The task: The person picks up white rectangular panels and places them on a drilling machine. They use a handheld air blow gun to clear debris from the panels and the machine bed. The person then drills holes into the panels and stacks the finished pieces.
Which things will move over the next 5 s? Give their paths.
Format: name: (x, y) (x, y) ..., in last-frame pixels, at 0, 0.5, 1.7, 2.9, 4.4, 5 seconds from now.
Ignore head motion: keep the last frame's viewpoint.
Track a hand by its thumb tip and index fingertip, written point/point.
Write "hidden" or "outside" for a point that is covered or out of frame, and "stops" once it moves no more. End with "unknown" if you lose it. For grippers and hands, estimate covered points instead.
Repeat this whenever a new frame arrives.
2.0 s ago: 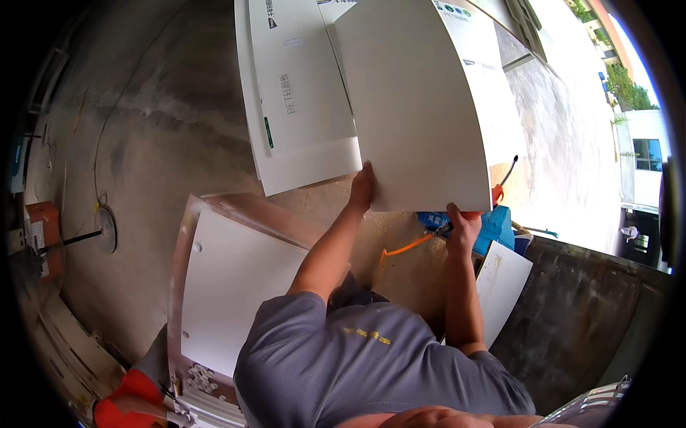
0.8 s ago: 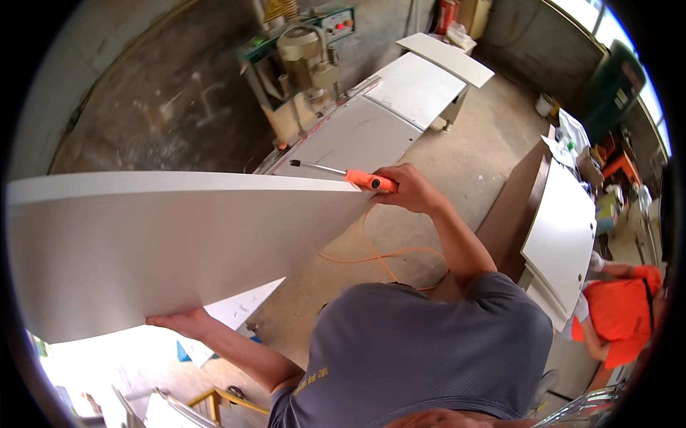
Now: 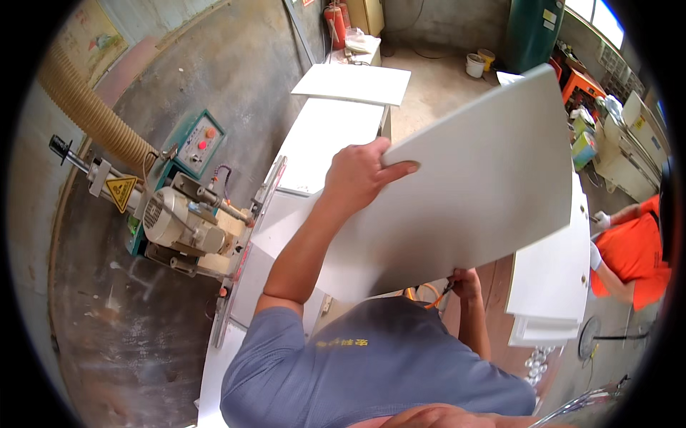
orange air blow gun: (453, 280) (521, 177) (442, 174) (432, 153) (410, 102) (437, 142)
wide white panel: (456, 193) (420, 144) (364, 151) (363, 147) (352, 87) (357, 90)
left hand: (404, 166)/(383, 161) (409, 90)/(386, 101) (346, 166)/(338, 155) (343, 181)/(342, 190) (344, 97)/(339, 95) (353, 106)/(349, 97)
right hand: (457, 271)/(453, 251) (519, 194)/(509, 191) (438, 183)/(440, 184) (432, 155)/(430, 165) (406, 107)/(408, 112) (435, 145)/(438, 154)

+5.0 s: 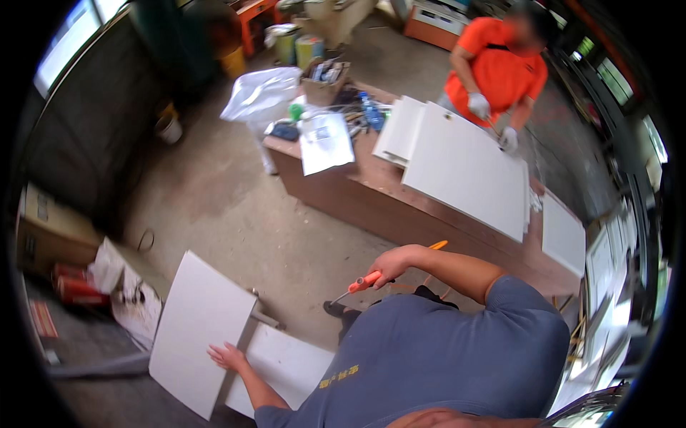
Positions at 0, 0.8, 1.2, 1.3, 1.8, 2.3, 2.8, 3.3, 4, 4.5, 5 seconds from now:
orange air blow gun: (366, 281) (539, 316) (529, 388) (528, 396) (568, 360) (583, 339) (584, 321) (601, 316) (602, 357) (587, 366) (588, 372)
narrow white PET panel: hidden (594, 291) (594, 291) (594, 291) (594, 291) (594, 291) (592, 288) (598, 289) (599, 330) (618, 333) (613, 332)
left hand: (227, 342)/(211, 343) (546, 255)/(542, 256) (547, 296)/(545, 296) (548, 304)/(546, 303) (578, 312)/(575, 314) (586, 293)/(587, 289) (587, 300)/(589, 296) (597, 285)/(594, 284) (606, 320)/(605, 319) (630, 321)/(629, 323) (624, 322)/(623, 323)
right hand: (379, 289)/(380, 284) (543, 321)/(527, 324) (532, 387)/(525, 380) (531, 397)/(525, 389) (571, 363)/(563, 364) (581, 338)/(579, 341) (583, 320)/(581, 323) (600, 313)/(598, 316) (602, 354)/(599, 354) (587, 364)/(584, 366) (589, 370)/(586, 369)

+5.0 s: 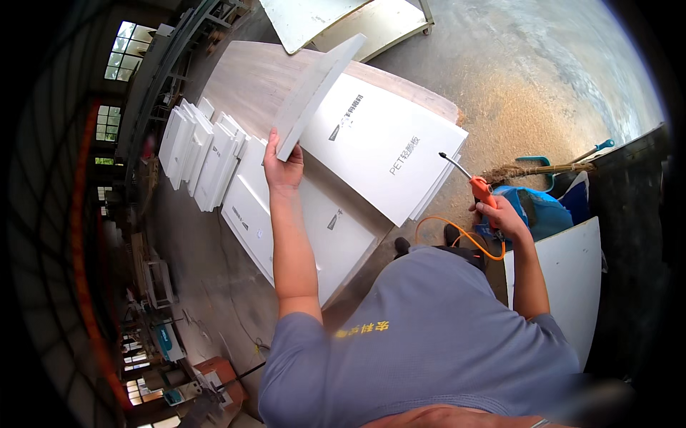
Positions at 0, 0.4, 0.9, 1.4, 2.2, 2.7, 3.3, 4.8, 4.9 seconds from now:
orange air blow gun: (482, 193) (457, 218) (346, 234) (311, 253) (374, 248) (337, 262) (360, 239) outside outside
narrow white PET panel: (316, 91) (360, 119) (360, 119) (360, 119) (360, 119) (360, 119) (360, 119) hidden hidden
long narrow white PET panel: (247, 219) (247, 219) (247, 219) (222, 261) (268, 270) (259, 271) (294, 234) (513, 403) (510, 414)
left hand: (278, 138)/(281, 124) (345, 210)/(347, 207) (301, 284)/(293, 287) (307, 288)/(293, 290) (359, 299)/(359, 297) (342, 269)/(331, 257) (369, 264)/(375, 262) (513, 374)/(519, 370) (510, 383)/(518, 378)
right hand: (480, 206)/(475, 208) (459, 232)/(461, 234) (349, 245)/(356, 240) (313, 263)/(319, 257) (377, 259)/(372, 245) (344, 279)/(333, 256) (370, 259)/(364, 240) outside outside

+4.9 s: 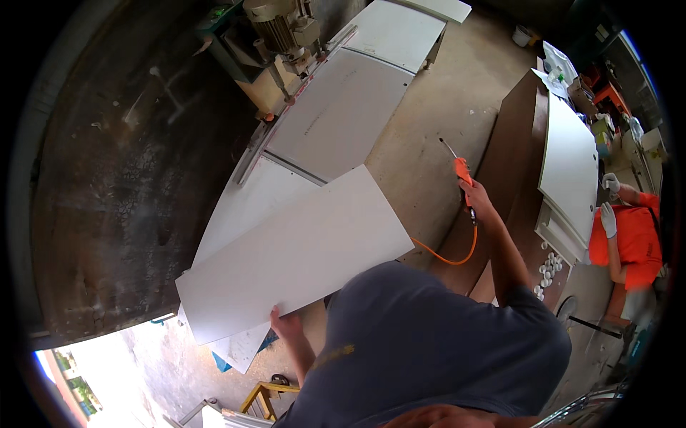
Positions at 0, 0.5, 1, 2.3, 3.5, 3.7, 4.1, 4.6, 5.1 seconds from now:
orange air blow gun: (463, 173) (465, 96) (457, 70) (394, 70) (405, 37) (405, 37) (403, 46) (396, 65) (390, 53)
long narrow white PET panel: (295, 251) (337, 171) (361, 114) (366, 85) (355, 79) (353, 81) (350, 77) (352, 82) (358, 79)
left hand: (274, 308)/(271, 296) (331, 212)/(326, 203) (382, 132)/(382, 134) (364, 150)/(334, 146) (355, 136)/(326, 135) (356, 134)/(326, 134) (377, 92)/(362, 85) (371, 100)/(355, 92) (372, 105)/(354, 94)
right hand: (460, 182)/(459, 186) (464, 104)/(465, 108) (461, 72)/(459, 77) (406, 68)/(405, 71) (404, 41)/(408, 43) (404, 41)/(407, 44) (407, 53)/(410, 52) (401, 66)/(402, 69) (393, 54)/(399, 58)

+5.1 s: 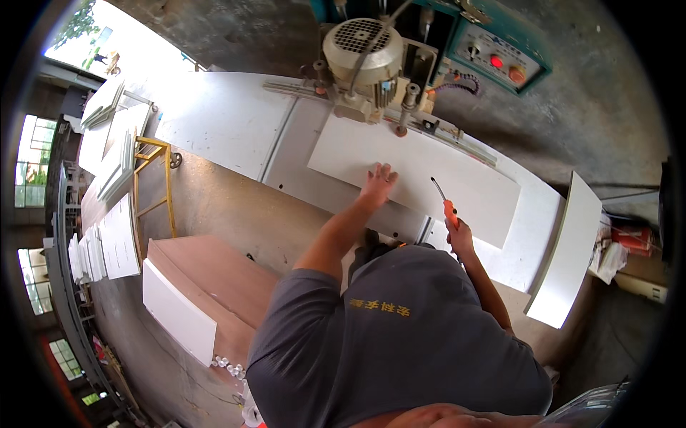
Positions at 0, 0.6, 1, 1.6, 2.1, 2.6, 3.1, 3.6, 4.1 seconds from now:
orange air blow gun: (451, 215) (464, 239) (401, 223) (365, 202) (441, 233) (419, 223) (410, 240) (395, 227) (397, 219)
long narrow white PET panel: (416, 177) (414, 179) (416, 169) (409, 199) (315, 207) (308, 153) (310, 132) stops
left hand: (385, 198)/(395, 174) (346, 210)/(347, 203) (325, 170)/(317, 159) (328, 212)/(330, 216) (319, 241)/(320, 245) (306, 183)/(307, 188) (307, 157)/(306, 163) (317, 165)/(318, 177) (325, 169)/(326, 178)
right hand: (448, 219)/(448, 227) (460, 245)/(459, 252) (397, 231)/(403, 236) (363, 211)/(370, 217) (437, 241)/(442, 253) (413, 228)/(417, 236) (401, 245)/(407, 252) (387, 236)/(395, 240) (393, 232)/(403, 223)

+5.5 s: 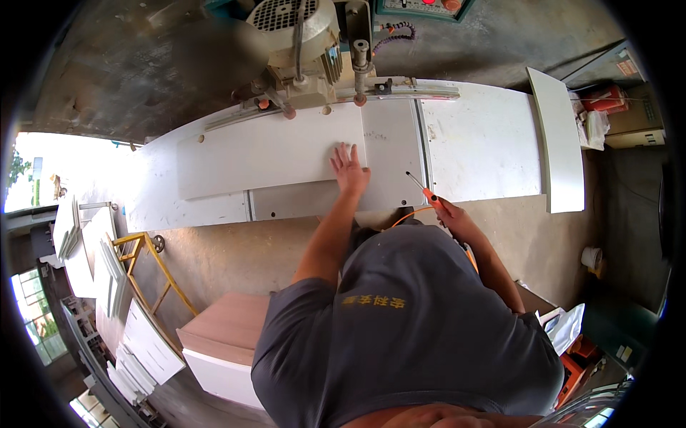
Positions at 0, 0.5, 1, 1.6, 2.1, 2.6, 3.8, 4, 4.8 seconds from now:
orange air blow gun: (433, 200) (480, 191) (378, 171) (254, 186) (482, 164) (450, 184) (272, 218) (264, 215) (220, 219)
long narrow white PET panel: (273, 150) (256, 181) (308, 195) (311, 197) (307, 189) (316, 294) (410, 414) (394, 418) (394, 418)
left hand: (365, 171)/(349, 148) (295, 217)/(288, 220) (359, 224)/(364, 227) (334, 218)/(339, 218) (311, 214)/(318, 210) (337, 314)/(331, 306) (438, 391)/(435, 389) (432, 391)/(436, 383) (289, 341)/(292, 355)
right hand: (440, 205)/(438, 197) (486, 186)/(476, 194) (371, 171)/(382, 184) (256, 190)/(272, 190) (481, 167)/(484, 179) (434, 186)/(433, 190) (287, 215)/(284, 214) (283, 220)/(280, 217) (225, 226)/(228, 224)

